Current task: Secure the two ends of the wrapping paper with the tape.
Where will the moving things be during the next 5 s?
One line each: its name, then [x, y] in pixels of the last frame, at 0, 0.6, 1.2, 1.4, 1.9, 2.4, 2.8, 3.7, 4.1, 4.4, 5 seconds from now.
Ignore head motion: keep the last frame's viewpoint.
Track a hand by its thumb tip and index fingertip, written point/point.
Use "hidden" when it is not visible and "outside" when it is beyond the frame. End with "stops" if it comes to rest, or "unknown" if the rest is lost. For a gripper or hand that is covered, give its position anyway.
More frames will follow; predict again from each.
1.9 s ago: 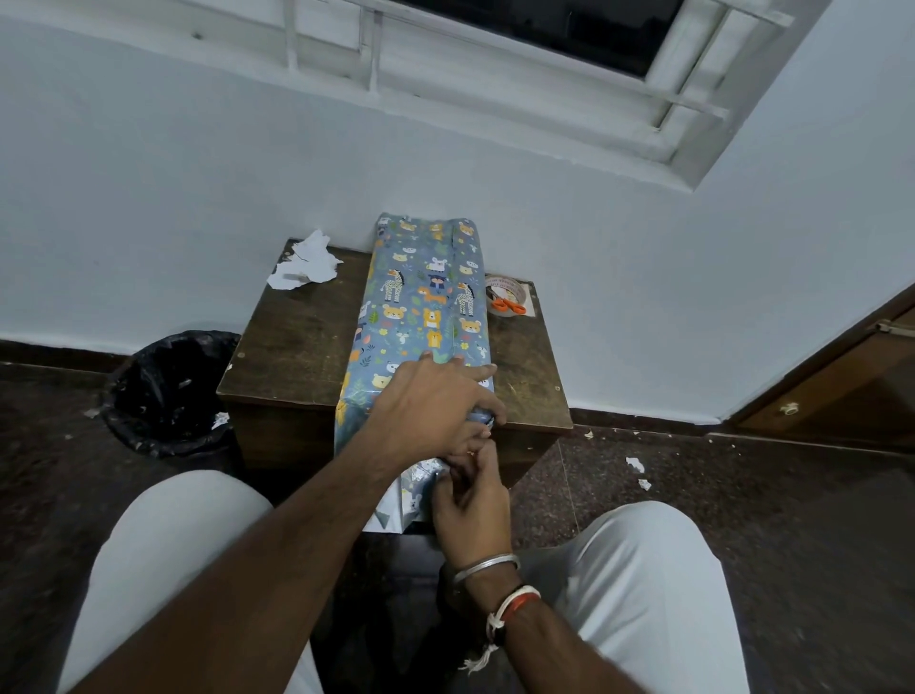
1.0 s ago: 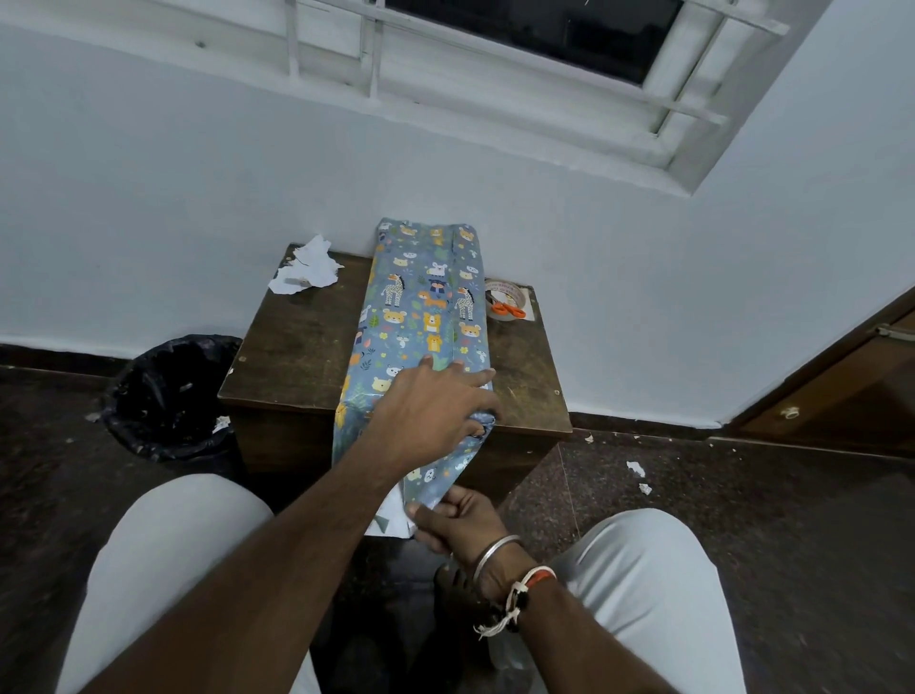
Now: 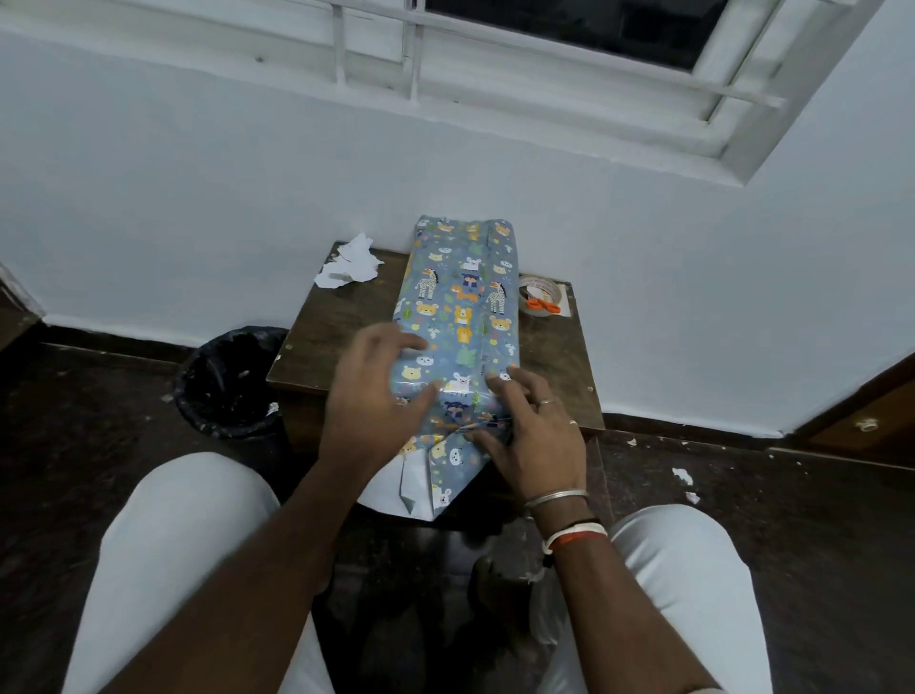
left hand: [434, 390]/[418, 346] [393, 413]/[386, 416] [391, 403]/[389, 392] [397, 407]/[384, 395] [402, 406]/[370, 391] [402, 405]/[354, 390] [402, 406]/[359, 396] [404, 412]/[390, 434] [406, 414]/[397, 436] [405, 413]/[400, 436] [410, 413]/[411, 432]
right hand: [471, 433]/[491, 380] [467, 433]/[491, 389] [474, 433]/[496, 388] [472, 434]/[498, 383] [428, 476]/[448, 479] [417, 500]/[416, 504] [421, 495]/[423, 482] [448, 486]/[476, 500] [439, 485]/[467, 509] [449, 486]/[472, 500] [442, 447]/[451, 443]

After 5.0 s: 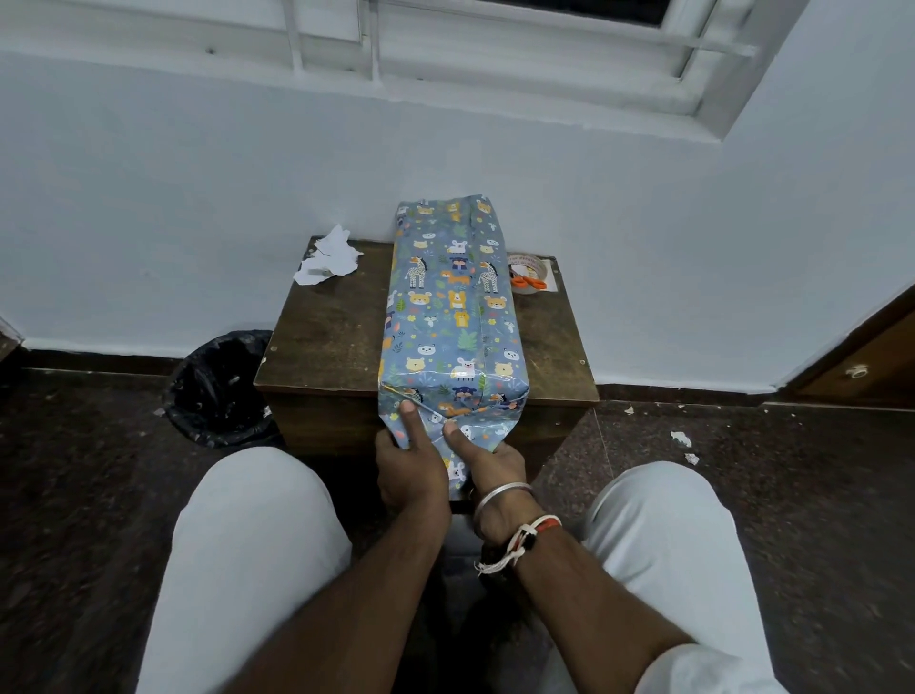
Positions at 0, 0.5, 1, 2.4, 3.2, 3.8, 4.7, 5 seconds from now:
left hand: [402, 402]/[406, 422] [439, 422]/[425, 415] [439, 426]/[421, 413] [441, 419]/[412, 420] [439, 416]/[409, 422] [442, 422]/[433, 429] [450, 430]/[423, 413] [450, 428]/[426, 414]
right hand: [439, 433]/[447, 429] [445, 433]/[453, 428] [446, 441]/[450, 436] [460, 476]/[467, 491] [464, 442]/[468, 457] [452, 437]/[464, 446] [485, 432]/[481, 430] [479, 431]/[477, 427]

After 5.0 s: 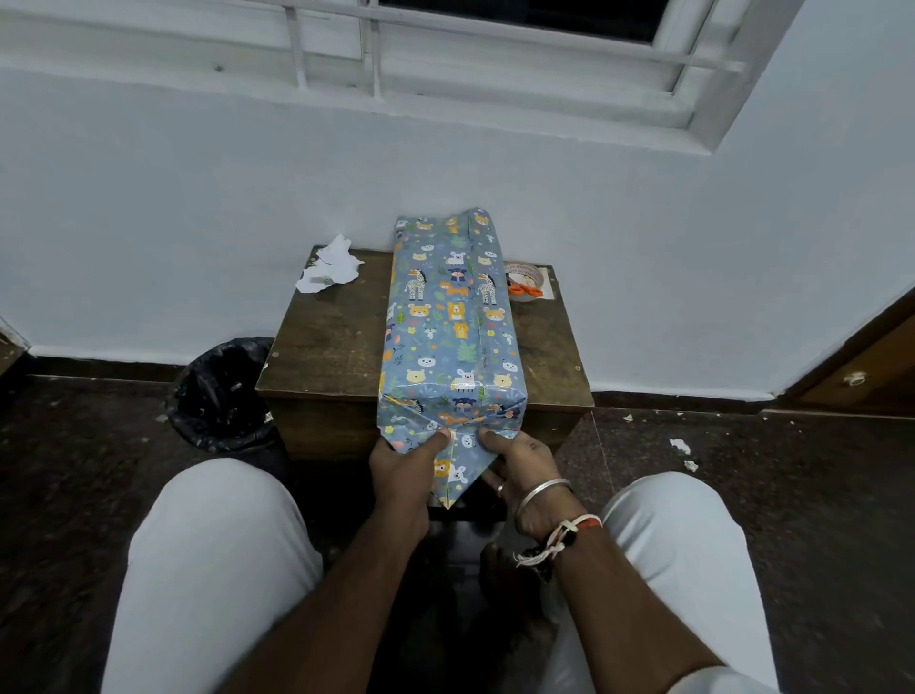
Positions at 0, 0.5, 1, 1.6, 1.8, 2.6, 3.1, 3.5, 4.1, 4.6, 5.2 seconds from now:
left hand: [447, 433]/[424, 419] [409, 432]/[418, 431] [413, 434]/[412, 424] [425, 435]/[418, 421] [435, 434]/[420, 422] [442, 434]/[427, 419] [441, 434]/[426, 421] [435, 432]/[425, 423] [437, 438]/[431, 415] [445, 422]/[440, 420] [443, 414]/[442, 424]
right hand: [476, 436]/[474, 432] [454, 439]/[466, 430] [452, 441]/[465, 431] [453, 439]/[467, 432] [453, 440]/[464, 433] [506, 454]/[504, 436] [469, 500]/[442, 440] [464, 452]/[435, 427] [457, 423]/[449, 410] [460, 418]/[464, 431] [468, 418]/[460, 414]

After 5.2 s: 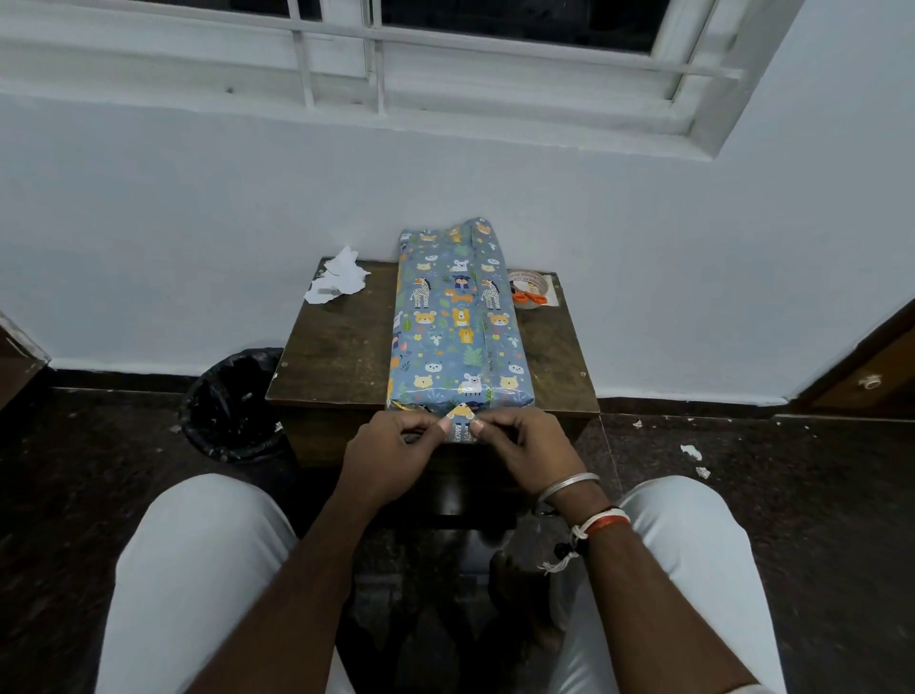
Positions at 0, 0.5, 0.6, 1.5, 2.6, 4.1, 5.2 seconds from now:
box in blue animal-print wrapping paper: [457, 328] [458, 327] [460, 327] [457, 328] [458, 327] [456, 335] [455, 352]
roll of clear tape: [528, 288] [528, 288] [528, 288] [528, 288] [528, 288] [528, 288] [483, 249]
orange-handled scissors: [528, 296] [528, 296] [528, 296] [528, 296] [528, 296] [528, 296] [516, 254]
left hand: [448, 421]/[447, 431] [442, 429]/[455, 414] [443, 428]/[456, 411] [454, 435]/[450, 424] [448, 430]/[440, 380] [466, 410]/[473, 349] [467, 282]/[455, 228]
right hand: [473, 424]/[465, 421] [480, 426]/[477, 410] [480, 426]/[471, 423] [479, 437]/[469, 431] [470, 426]/[486, 426] [524, 309]/[527, 297] [499, 261]/[495, 256]

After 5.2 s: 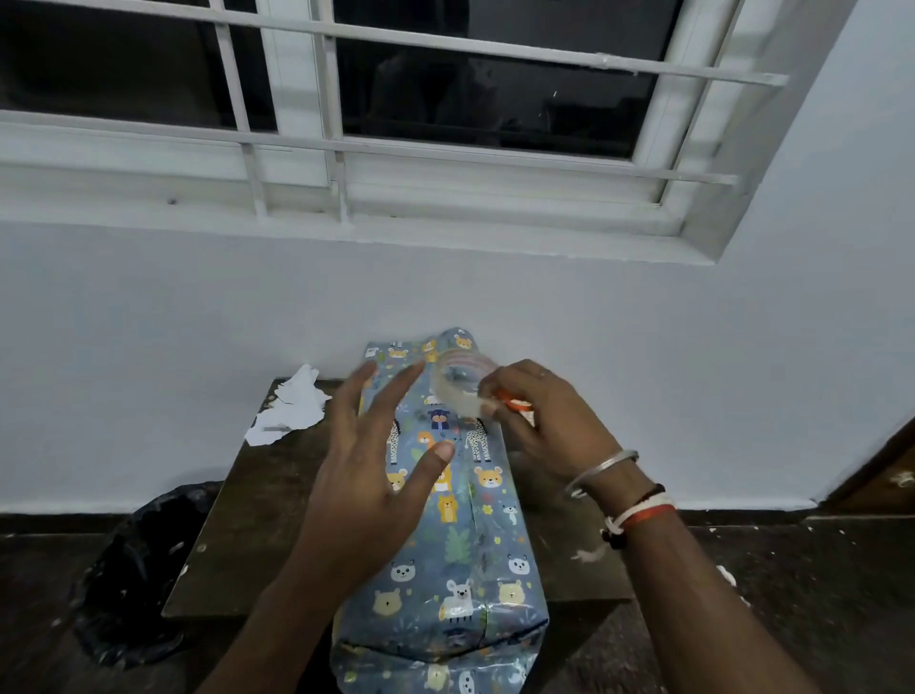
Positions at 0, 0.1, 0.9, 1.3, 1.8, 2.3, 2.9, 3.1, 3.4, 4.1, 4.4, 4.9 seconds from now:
roll of clear tape: [466, 384] [432, 412] [379, 420] [368, 425] [357, 443] [352, 446] [375, 469] [370, 474] [367, 487] [362, 524] [370, 540] [384, 546]
orange-handled scissors: [510, 402] [481, 427] [431, 508] stops
left hand: [447, 449]/[428, 379] [431, 451]/[422, 395] [371, 455]/[374, 459] [395, 473]/[344, 411] [375, 441]/[340, 398] [373, 453]/[351, 413] [367, 468]/[359, 476] [378, 479]/[361, 485] [382, 497]/[379, 502] [399, 483]/[424, 450] [408, 500]/[422, 419] [410, 499]/[403, 402]
right hand: [487, 402]/[482, 394] [455, 426]/[448, 419] [415, 433]/[416, 418] [408, 438]/[414, 437] [407, 458]/[407, 459] [417, 452]/[409, 458] [441, 440]/[435, 446] [443, 441]/[436, 451] [438, 438]/[434, 448] [432, 421]/[423, 430] [436, 424]/[430, 431] [435, 428]/[450, 383]

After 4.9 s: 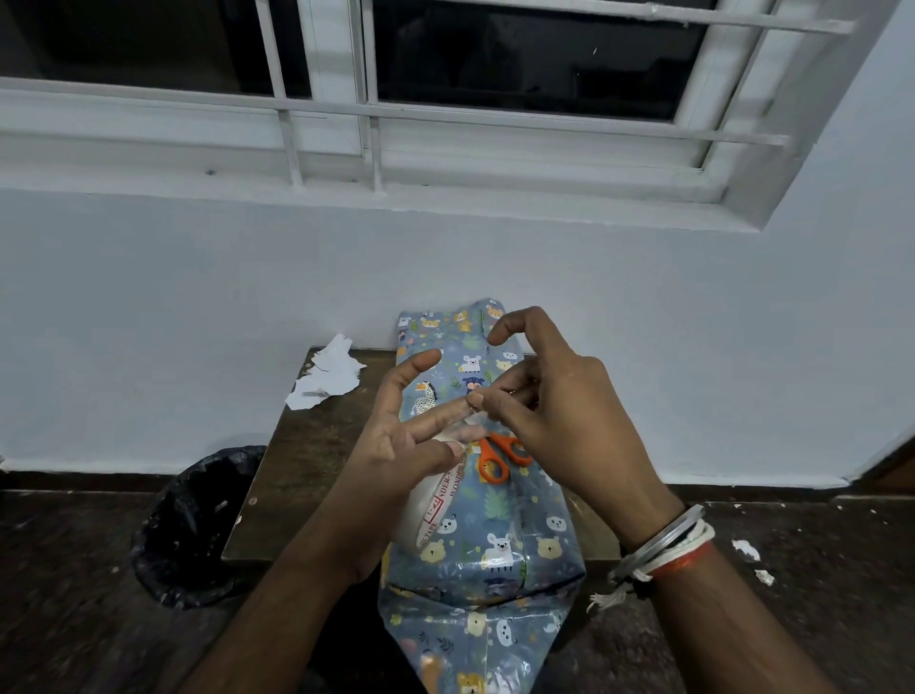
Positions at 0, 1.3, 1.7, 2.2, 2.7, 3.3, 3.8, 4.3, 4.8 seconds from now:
roll of clear tape: [432, 497] [398, 499] [417, 511] [414, 518] [417, 526] [418, 526] [426, 531] [393, 528] [389, 532]
orange-handled scissors: [495, 452] [501, 453] [498, 475] [501, 474] [500, 472] [498, 474] [497, 478] [518, 405] [475, 436]
small piece of clear tape: hidden hidden hidden hidden hidden hidden [461, 416] [429, 385] [420, 386]
left hand: [457, 454]/[447, 363] [436, 414]/[438, 354] [448, 442]/[465, 395] [454, 454]/[468, 399] [450, 453]/[471, 401] [455, 460]/[472, 408] [453, 460]/[472, 401] [423, 457]/[433, 367] [422, 460]/[416, 354]
right hand: [480, 387]/[496, 344] [488, 472]/[490, 493] [491, 495]/[490, 518] [502, 498]/[494, 513] [504, 505]/[498, 510] [498, 505]/[497, 514] [500, 505]/[496, 509] [518, 410]/[541, 407] [461, 387]/[463, 399]

